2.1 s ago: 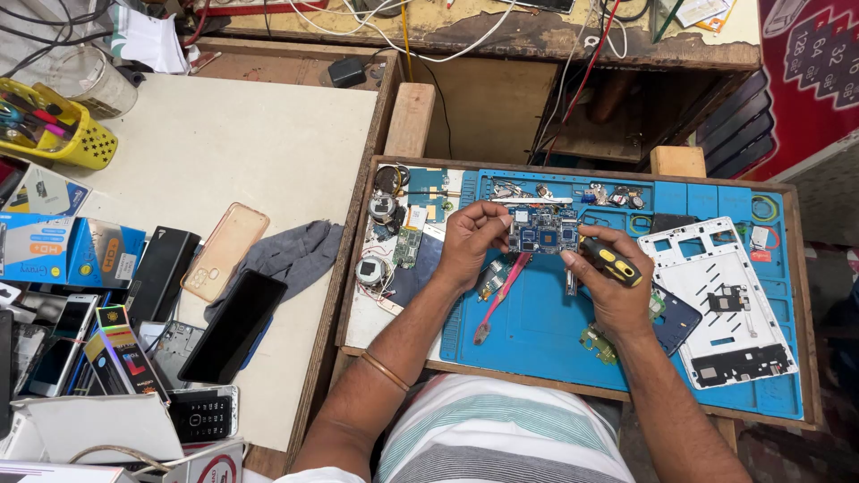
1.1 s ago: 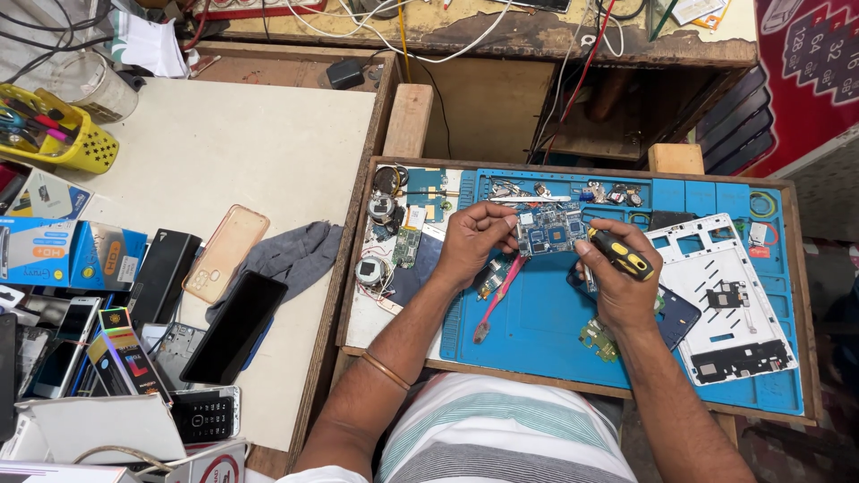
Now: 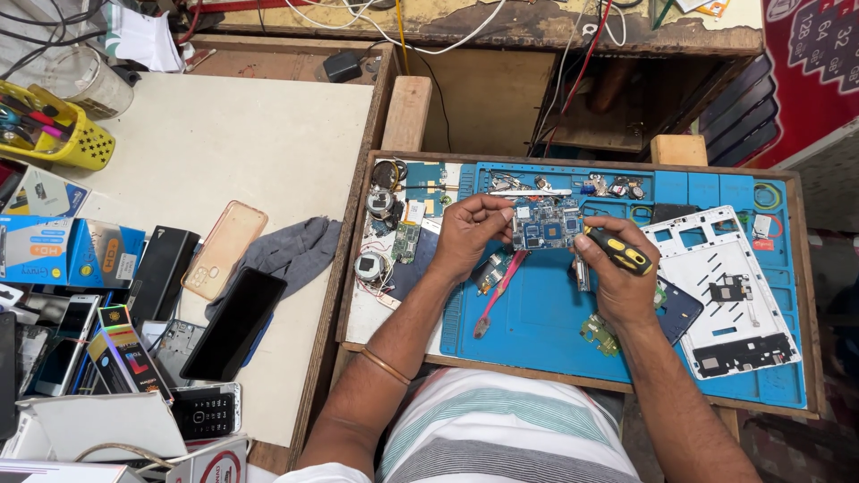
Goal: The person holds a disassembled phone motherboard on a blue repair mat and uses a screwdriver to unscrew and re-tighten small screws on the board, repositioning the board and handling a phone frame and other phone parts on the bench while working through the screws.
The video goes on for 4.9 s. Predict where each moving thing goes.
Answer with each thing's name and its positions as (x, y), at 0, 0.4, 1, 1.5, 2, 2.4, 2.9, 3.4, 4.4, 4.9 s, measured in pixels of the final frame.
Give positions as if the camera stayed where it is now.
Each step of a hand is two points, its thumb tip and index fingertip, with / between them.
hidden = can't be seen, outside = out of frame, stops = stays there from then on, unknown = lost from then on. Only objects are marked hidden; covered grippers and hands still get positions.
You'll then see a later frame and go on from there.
black and yellow screwdriver: (609, 246) (609, 246) (612, 244) (616, 240) (623, 242) (582, 271) (587, 271) (593, 267) (598, 268) (599, 263)
left hand: (510, 210)/(515, 204) (512, 211)/(515, 206) (518, 219)/(521, 199) (543, 261)/(533, 195) (541, 258)/(526, 194) (543, 259)/(531, 193) (544, 261)/(534, 196) stops
right hand: (579, 241)/(587, 223) (577, 244)/(584, 225) (583, 241)/(590, 223) (587, 237)/(592, 220) (601, 236)/(614, 215) (562, 269)/(564, 246) (565, 268)/(564, 245) (572, 264)/(567, 245) (579, 264)/(572, 250) (578, 257)/(575, 242)

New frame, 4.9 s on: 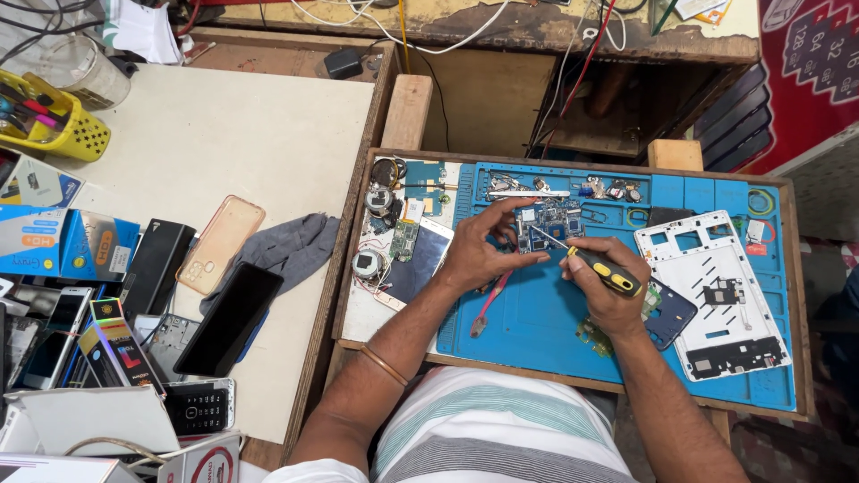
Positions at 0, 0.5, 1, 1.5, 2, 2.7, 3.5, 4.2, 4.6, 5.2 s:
black and yellow screwdriver: (595, 264) (591, 265) (592, 269) (593, 270) (594, 267) (591, 270) (611, 244) stops
left hand: (543, 264)/(533, 202) (543, 264)/(535, 201) (543, 264)/(536, 200) (541, 263)/(536, 200) (542, 265)/(535, 200) (542, 265)/(536, 201) (534, 251)/(524, 191) (508, 209)/(515, 198) stops
right hand: (574, 259)/(571, 243) (569, 260)/(568, 242) (570, 263)/(565, 247) (570, 263)/(566, 248) (571, 261)/(569, 244) (566, 265)/(564, 250) (578, 241)/(584, 220) stops

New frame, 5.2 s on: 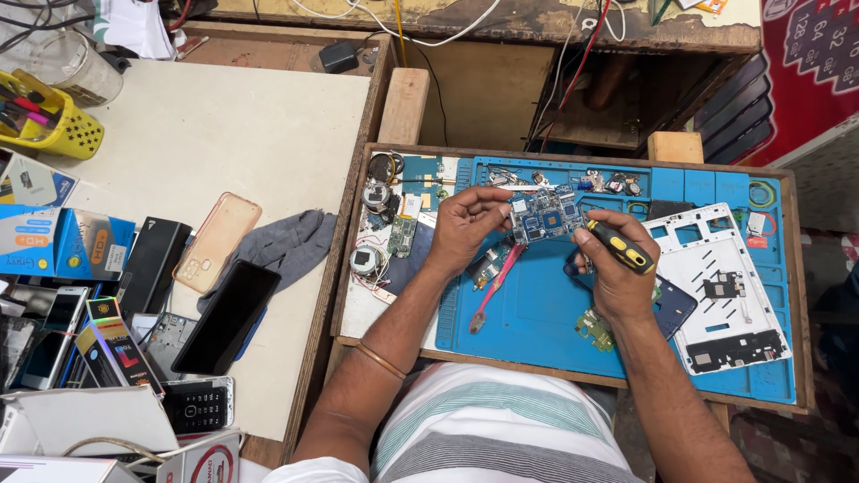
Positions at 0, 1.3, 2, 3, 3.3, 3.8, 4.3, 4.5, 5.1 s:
blue phone motherboard: (546, 215) (542, 211) (528, 206) (530, 213) (531, 212) (529, 211) (530, 208) (534, 213) (539, 217)
black and yellow screwdriver: (613, 241) (612, 244) (629, 245) (621, 247) (621, 247) (613, 247) (633, 237) (593, 250) (577, 262)
left hand: (509, 208)/(512, 193) (534, 245)/(520, 177) (530, 237)/(513, 180) (531, 246)/(519, 187) (533, 246)/(520, 188) (530, 242)/(516, 184) (530, 240)/(516, 184) (535, 246)/(522, 187) (537, 253)/(528, 191)
right hand: (581, 234)/(589, 216) (578, 236)/(585, 221) (598, 226)/(594, 224) (611, 237)/(600, 223) (611, 237)/(600, 224) (593, 239)/(592, 223) (619, 224)/(617, 210) (576, 249)/(579, 227) (557, 263)/(559, 238)

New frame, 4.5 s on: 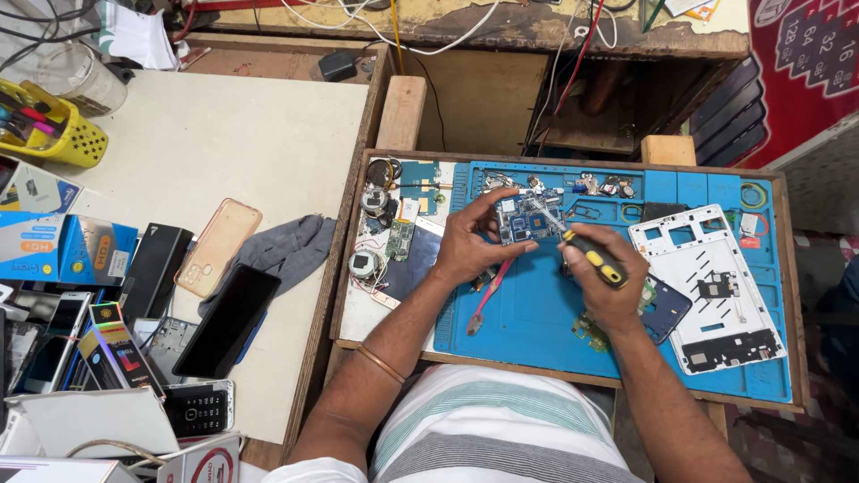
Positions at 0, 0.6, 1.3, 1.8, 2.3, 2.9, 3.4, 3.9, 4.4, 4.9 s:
black and yellow screwdriver: (589, 252) (573, 264) (575, 265) (574, 267) (575, 267) (607, 248) (621, 236) (613, 241) stops
right hand: (572, 251)/(575, 229) (554, 265)/(556, 240) (556, 266)/(554, 243) (555, 269)/(553, 246) (558, 267)/(554, 246) (588, 242)/(588, 225) (606, 230)/(606, 213) (591, 236)/(599, 214) (587, 239)/(593, 220) (587, 240)/(588, 221)

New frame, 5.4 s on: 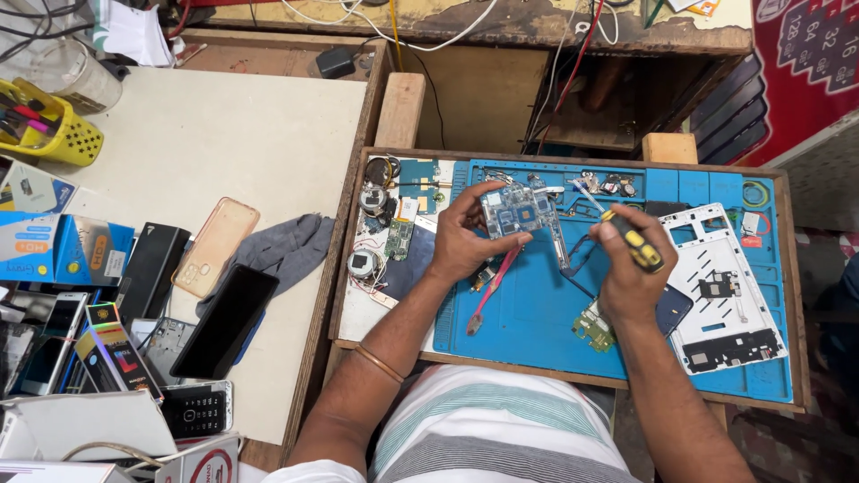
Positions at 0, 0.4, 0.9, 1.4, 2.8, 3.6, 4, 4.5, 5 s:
blue phone motherboard: (518, 209) (528, 217) (530, 220) (528, 219) (539, 216) stops
black and yellow screwdriver: (625, 235) (568, 268) (566, 265) (561, 275) (598, 246) (601, 242) (600, 244) stops
left hand: (524, 238)/(505, 185) (528, 249)/(514, 190) (530, 254)/(518, 195) (532, 252)/(517, 193) (498, 201)/(507, 189) stops
right hand: (605, 229)/(613, 210) (545, 272)/(549, 247) (544, 270)/(547, 244) (542, 282)/(539, 263) (567, 242)/(571, 226) (572, 240)/(573, 222) (569, 240)/(572, 223) (569, 242)/(570, 224) (563, 243)/(566, 226)

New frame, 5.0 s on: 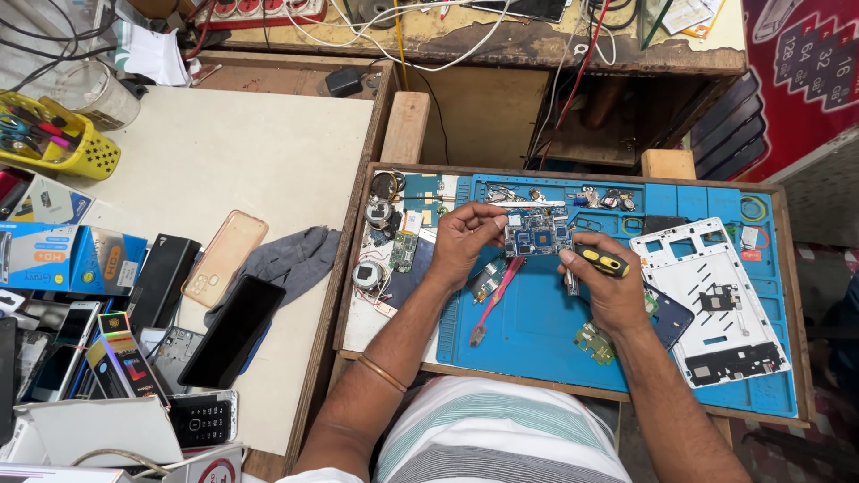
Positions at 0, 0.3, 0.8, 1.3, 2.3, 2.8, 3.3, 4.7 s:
left hand: (505, 217)/(509, 209) (509, 218)/(512, 212) (507, 218)/(511, 215) (505, 220)/(511, 216) (505, 218)/(511, 215) (510, 218)/(515, 214) (508, 215)/(518, 209) (524, 246)/(521, 203)

